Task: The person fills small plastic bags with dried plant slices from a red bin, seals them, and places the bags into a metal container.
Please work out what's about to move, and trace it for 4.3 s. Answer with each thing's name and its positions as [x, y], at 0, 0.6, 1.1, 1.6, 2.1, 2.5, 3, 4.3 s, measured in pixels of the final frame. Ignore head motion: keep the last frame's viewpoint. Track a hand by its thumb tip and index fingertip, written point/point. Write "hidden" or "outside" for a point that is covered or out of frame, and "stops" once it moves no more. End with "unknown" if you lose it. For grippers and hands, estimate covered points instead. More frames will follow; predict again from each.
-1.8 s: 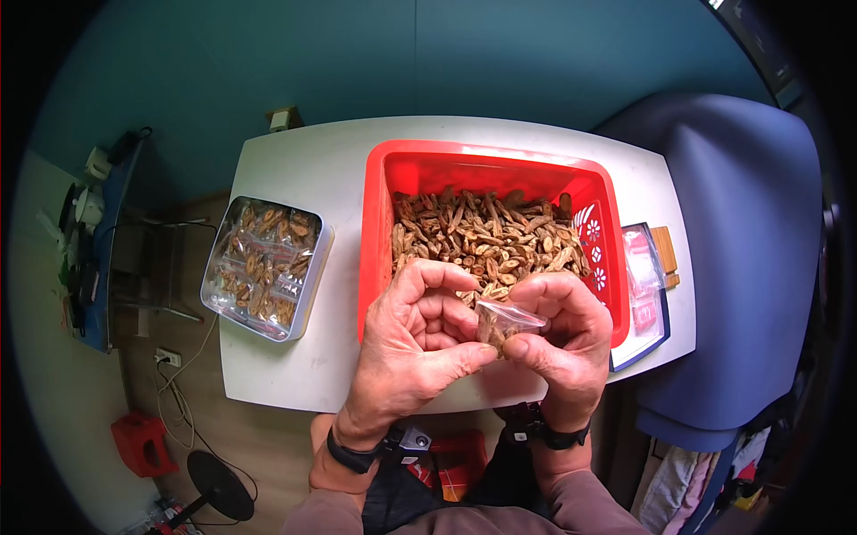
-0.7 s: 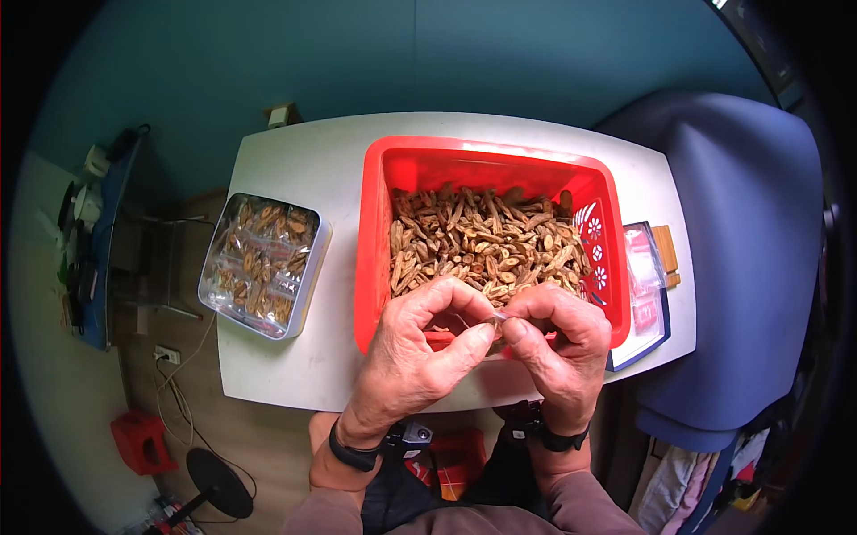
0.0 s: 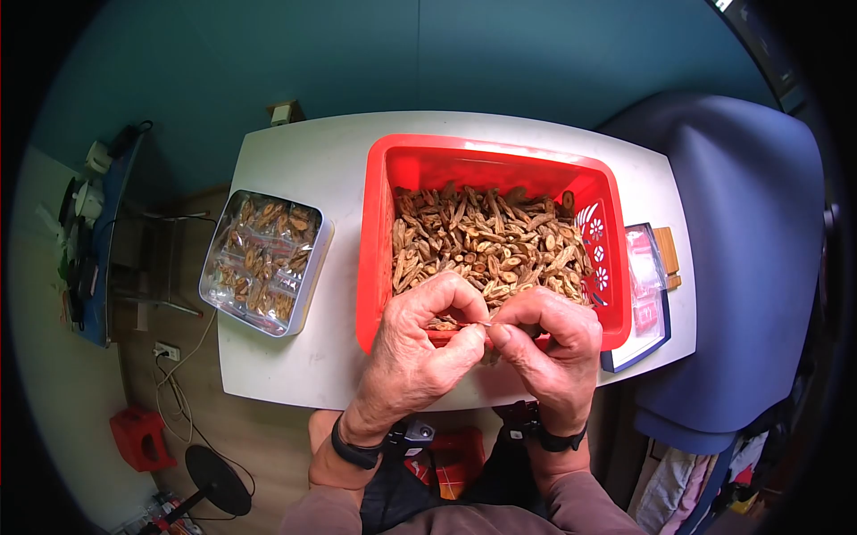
small clear bag of dried slices: [487, 344] [493, 346] [490, 337] [495, 336] [493, 347] [405, 351] [303, 349] [249, 264]
left hand: [477, 328]/[484, 323] [485, 328]/[485, 322] [475, 321]/[469, 321] [489, 332]/[481, 325] [488, 338]/[485, 335] [477, 348]/[476, 343] [275, 347]/[273, 341] [243, 254]/[245, 251]
right hand: [492, 332]/[498, 324] [500, 328]/[509, 322] [513, 323]/[515, 313] [519, 331]/[526, 325] [507, 337]/[514, 331] [498, 344]/[511, 340] [479, 373]/[471, 360] [479, 363]/[473, 350]

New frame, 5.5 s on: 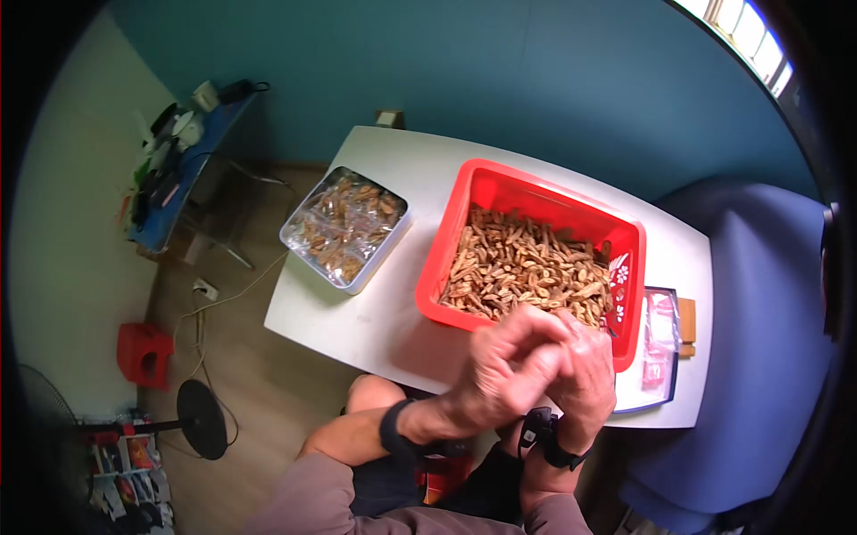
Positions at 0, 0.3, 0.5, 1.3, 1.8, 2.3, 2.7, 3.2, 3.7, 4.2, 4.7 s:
empty clear zip bag: hidden hidden hidden hidden hidden [622, 401] [567, 457] outside outside [514, 491] [478, 454]
empty clear zip bag: hidden hidden hidden hidden hidden hidden hidden hidden outside [652, 440] [629, 357]
left hand: [556, 349]/[564, 336] [577, 364]/[588, 353] [549, 348]/[553, 344] [572, 412]/[583, 414] [571, 422]/[584, 426] [592, 448]/[602, 407] [548, 476]/[549, 471] outside outside [487, 487]/[482, 490] [476, 444]/[467, 439]
right hand: [537, 349]/[538, 326] [554, 357]/[563, 326] [614, 379]/[619, 367] [624, 341]/[631, 337] [640, 333]/[640, 331] [632, 389]/[632, 395] [584, 458]/[585, 469] [509, 534]/[525, 524] outside [648, 440]/[649, 441] [631, 356]/[634, 351]

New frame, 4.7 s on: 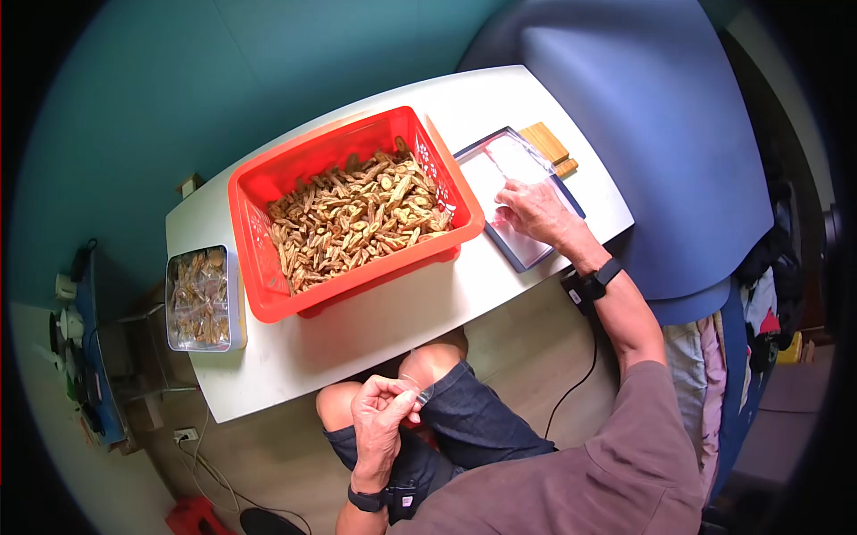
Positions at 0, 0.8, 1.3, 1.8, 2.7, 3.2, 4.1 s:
empty clear zip bag: [420, 399] [449, 482] [462, 488] [474, 493] [474, 501] [479, 506] [472, 501]
left hand: [411, 391]/[400, 393] [453, 480]/[446, 483] [465, 506]/[449, 519] [479, 504]/[472, 509] [477, 511]/[477, 510] [484, 515]/[481, 514] [479, 510]/[472, 512]
right hand: [504, 211]/[504, 204] [460, 491]/[455, 477] [469, 526]/[462, 511] [481, 512]/[480, 507] stops

